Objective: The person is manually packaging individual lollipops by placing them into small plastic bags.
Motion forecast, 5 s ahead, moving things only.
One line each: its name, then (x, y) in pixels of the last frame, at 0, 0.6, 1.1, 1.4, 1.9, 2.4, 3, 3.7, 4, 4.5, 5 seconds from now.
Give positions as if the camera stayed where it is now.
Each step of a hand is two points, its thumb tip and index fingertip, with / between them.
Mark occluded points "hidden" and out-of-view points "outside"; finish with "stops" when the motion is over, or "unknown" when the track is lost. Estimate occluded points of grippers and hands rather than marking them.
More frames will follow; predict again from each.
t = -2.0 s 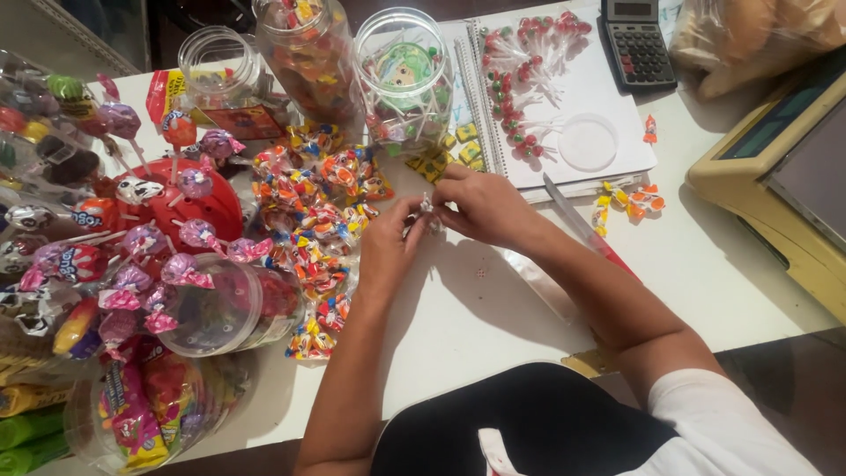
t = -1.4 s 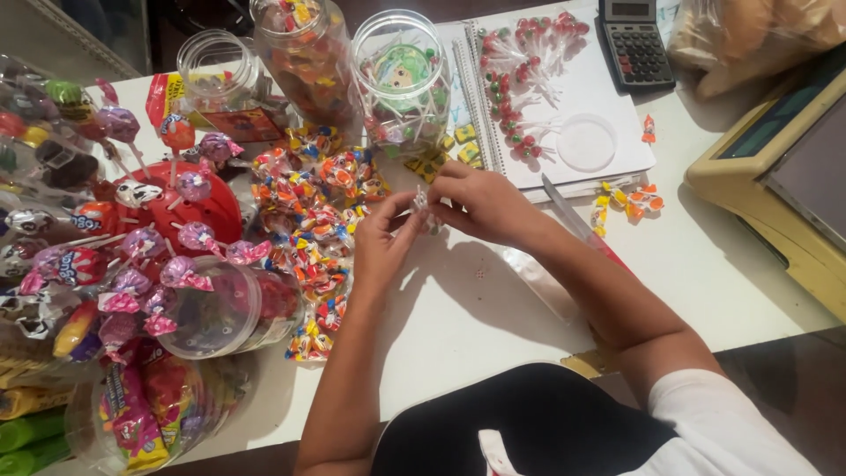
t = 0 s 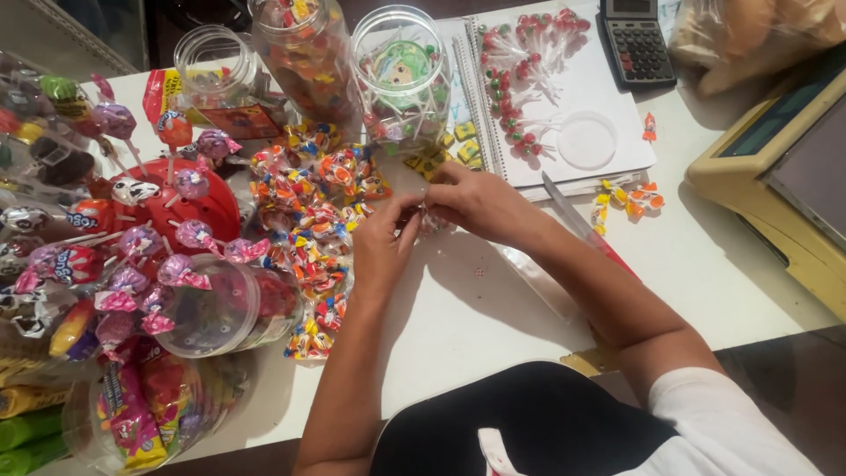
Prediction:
bunch of red and green lollipops in a clear bag: (432, 219) (435, 218) (436, 211) (431, 211) (445, 221) (445, 226) (468, 233) (458, 211) (430, 188) (426, 182) (433, 182)
left hand: (420, 212)/(421, 200) (421, 213)/(420, 202) (432, 213)/(404, 178) (425, 207)/(418, 193) (431, 214)/(428, 204) (422, 209)/(422, 200) (441, 232)/(420, 234) (427, 210)/(432, 192) (413, 205)/(416, 188) (416, 203)/(424, 190) (426, 213)/(434, 204)
right hand: (436, 212)/(433, 205) (443, 205)/(442, 202) (441, 196)/(429, 173) (436, 199)/(422, 173) (433, 202)/(426, 200) (423, 208)/(419, 201) (437, 220)/(431, 210) (434, 200)/(426, 193) (424, 196)/(421, 194) (424, 200)/(430, 197) (423, 209)/(430, 202)

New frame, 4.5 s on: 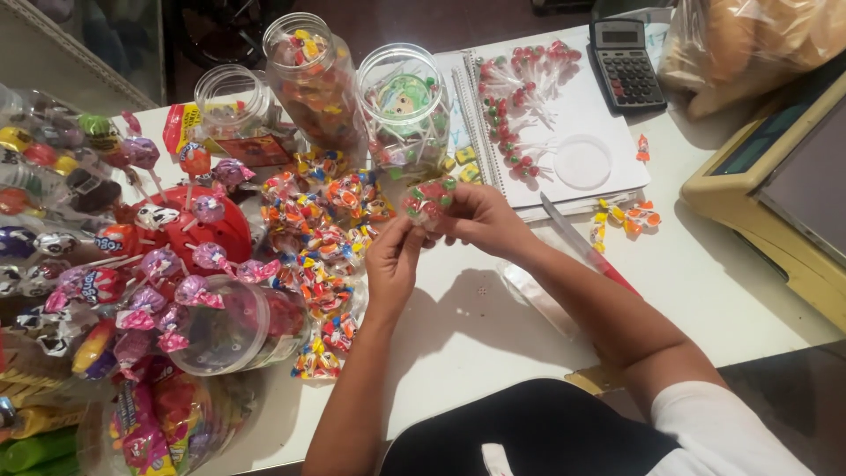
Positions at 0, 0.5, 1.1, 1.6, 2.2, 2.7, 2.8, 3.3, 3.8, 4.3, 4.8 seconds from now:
bunch of red and green lollipops in a clear bag: (428, 206) (436, 206) (447, 204) (449, 207) (452, 222) (370, 199) (369, 194) (357, 183) (424, 160) (412, 155) (451, 188)
small roll of clear tape: hidden hidden hidden hidden hidden hidden hidden (428, 222) (473, 180) (460, 182) (474, 214)
left hand: (419, 227)/(427, 214) (429, 236)/(437, 227) (433, 244)/(453, 242) (436, 238)/(449, 231) (429, 247)/(433, 243) (371, 228)/(373, 225) (374, 227)/(375, 223) (370, 214)/(370, 220) (416, 191)/(417, 188) (415, 195)/(418, 193) (433, 214)/(431, 210)
right hand: (427, 224)/(433, 220) (426, 232)/(433, 225) (422, 232)/(419, 236) (426, 245)/(424, 241) (438, 256)/(429, 251) (401, 338)/(394, 326) (400, 336)/(403, 325) (444, 249)/(433, 229) (480, 207)/(477, 146) (482, 212)/(470, 205) (478, 238)/(476, 188)

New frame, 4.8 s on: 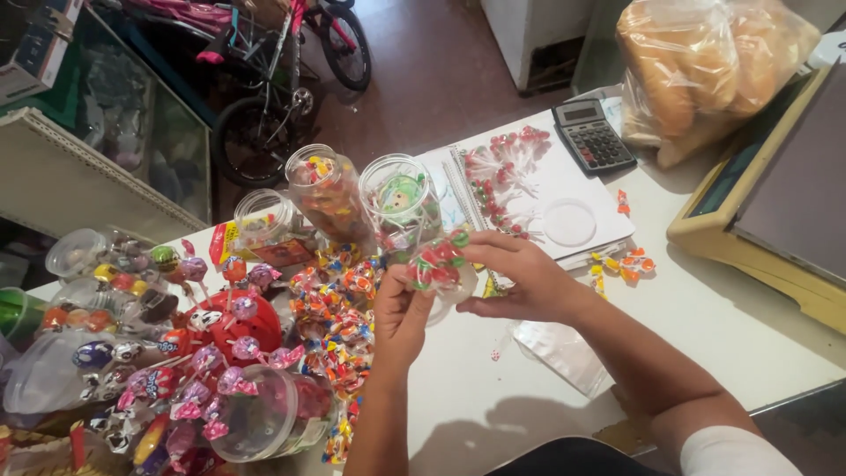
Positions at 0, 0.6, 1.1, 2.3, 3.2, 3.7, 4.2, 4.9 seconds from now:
bunch of red and green lollipops in a clear bag: (438, 262) (399, 257) (425, 264) (432, 273) (392, 278) (403, 276) (396, 280) (418, 282)
small roll of clear tape: (456, 282) (440, 275) (459, 275) (447, 294) (431, 285) (435, 289) (435, 290) (444, 298)
left hand: (425, 286)/(423, 283) (410, 282)/(415, 278) (424, 285)/(428, 266) (418, 290)/(421, 286) (405, 292)/(426, 290) (414, 295)/(432, 289) (410, 296)/(434, 294) (419, 298)/(430, 267)
right hand: (464, 302)/(452, 260) (456, 296)/(450, 267) (456, 285)/(449, 253) (447, 305)/(437, 272) (455, 307)/(448, 306) (459, 308)/(447, 311) (453, 316)/(443, 319) (455, 309)/(447, 319)

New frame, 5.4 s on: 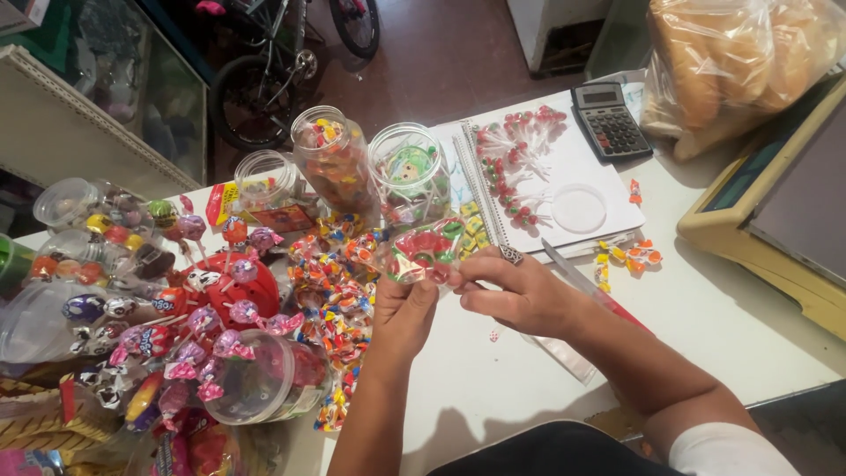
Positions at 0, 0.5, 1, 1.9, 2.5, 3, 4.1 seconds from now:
bunch of red and green lollipops in a clear bag: (424, 255) (422, 253) (421, 255) (428, 260) (431, 261) (430, 263) (449, 250)
left hand: (431, 282)/(441, 251) (427, 275)/(440, 251) (427, 280)/(447, 268) (432, 283)/(452, 263) (432, 285)/(449, 271) (430, 279)/(447, 264) (442, 271)/(443, 263)
right hand: (466, 292)/(455, 299) (470, 292)/(461, 295) (463, 292)/(469, 306) (469, 295)/(469, 304) (470, 293)/(477, 305) (468, 279)/(465, 265) (461, 270)/(467, 270)

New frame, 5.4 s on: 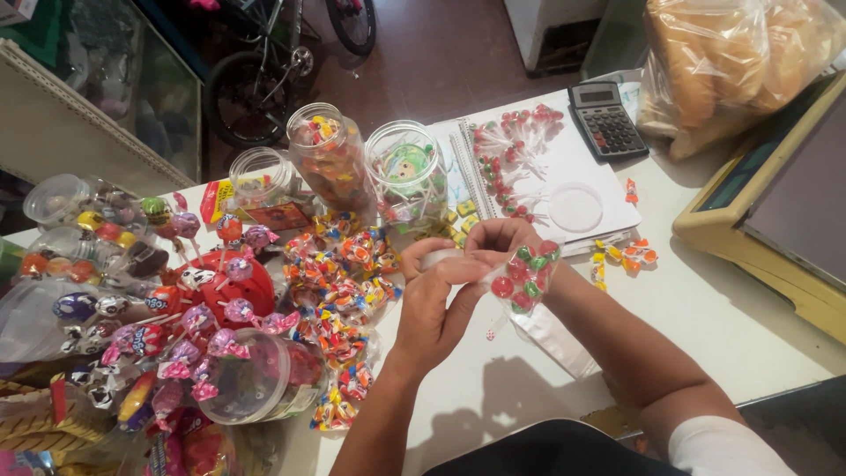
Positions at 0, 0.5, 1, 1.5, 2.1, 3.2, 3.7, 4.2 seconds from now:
bunch of red and green lollipops in a clear bag: (521, 274) (467, 259) (374, 228) (376, 214) (387, 223) (455, 224) (455, 235) (455, 249)
left hand: (481, 285)/(486, 273) (449, 278)/(456, 269) (398, 259)/(405, 251) (399, 258)/(412, 244) (403, 257)/(412, 250) (433, 250)/(431, 238) (446, 257)/(447, 242) (459, 269)/(454, 239)
right hand: (465, 256)/(466, 255) (465, 257)/(465, 253) (466, 266)/(464, 265) (467, 273)/(448, 244) (460, 271)/(458, 266) (446, 259)/(449, 255) (447, 254)/(452, 257) (452, 253)/(455, 254)

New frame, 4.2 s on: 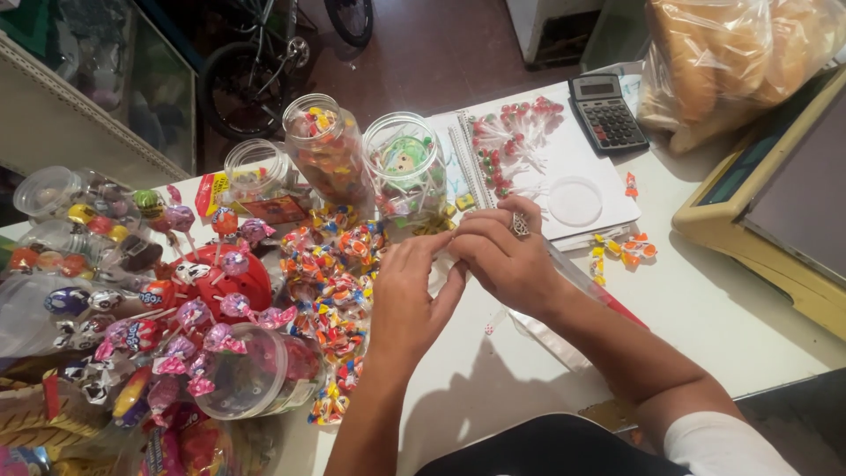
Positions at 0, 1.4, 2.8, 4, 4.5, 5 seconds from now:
bunch of red and green lollipops in a clear bag: (453, 245) (455, 244) (466, 242) (481, 279) (475, 286) (452, 256)
left hand: (458, 265)/(453, 234) (443, 255)/(442, 243) (458, 273)/(442, 230) (434, 273)/(433, 246) (447, 287)/(447, 262) (437, 282)/(424, 232)
right hand: (451, 249)/(454, 249) (456, 250)/(451, 246) (464, 247)/(459, 234) (461, 299)/(455, 290) (454, 315)/(449, 291) (451, 261)/(443, 255)

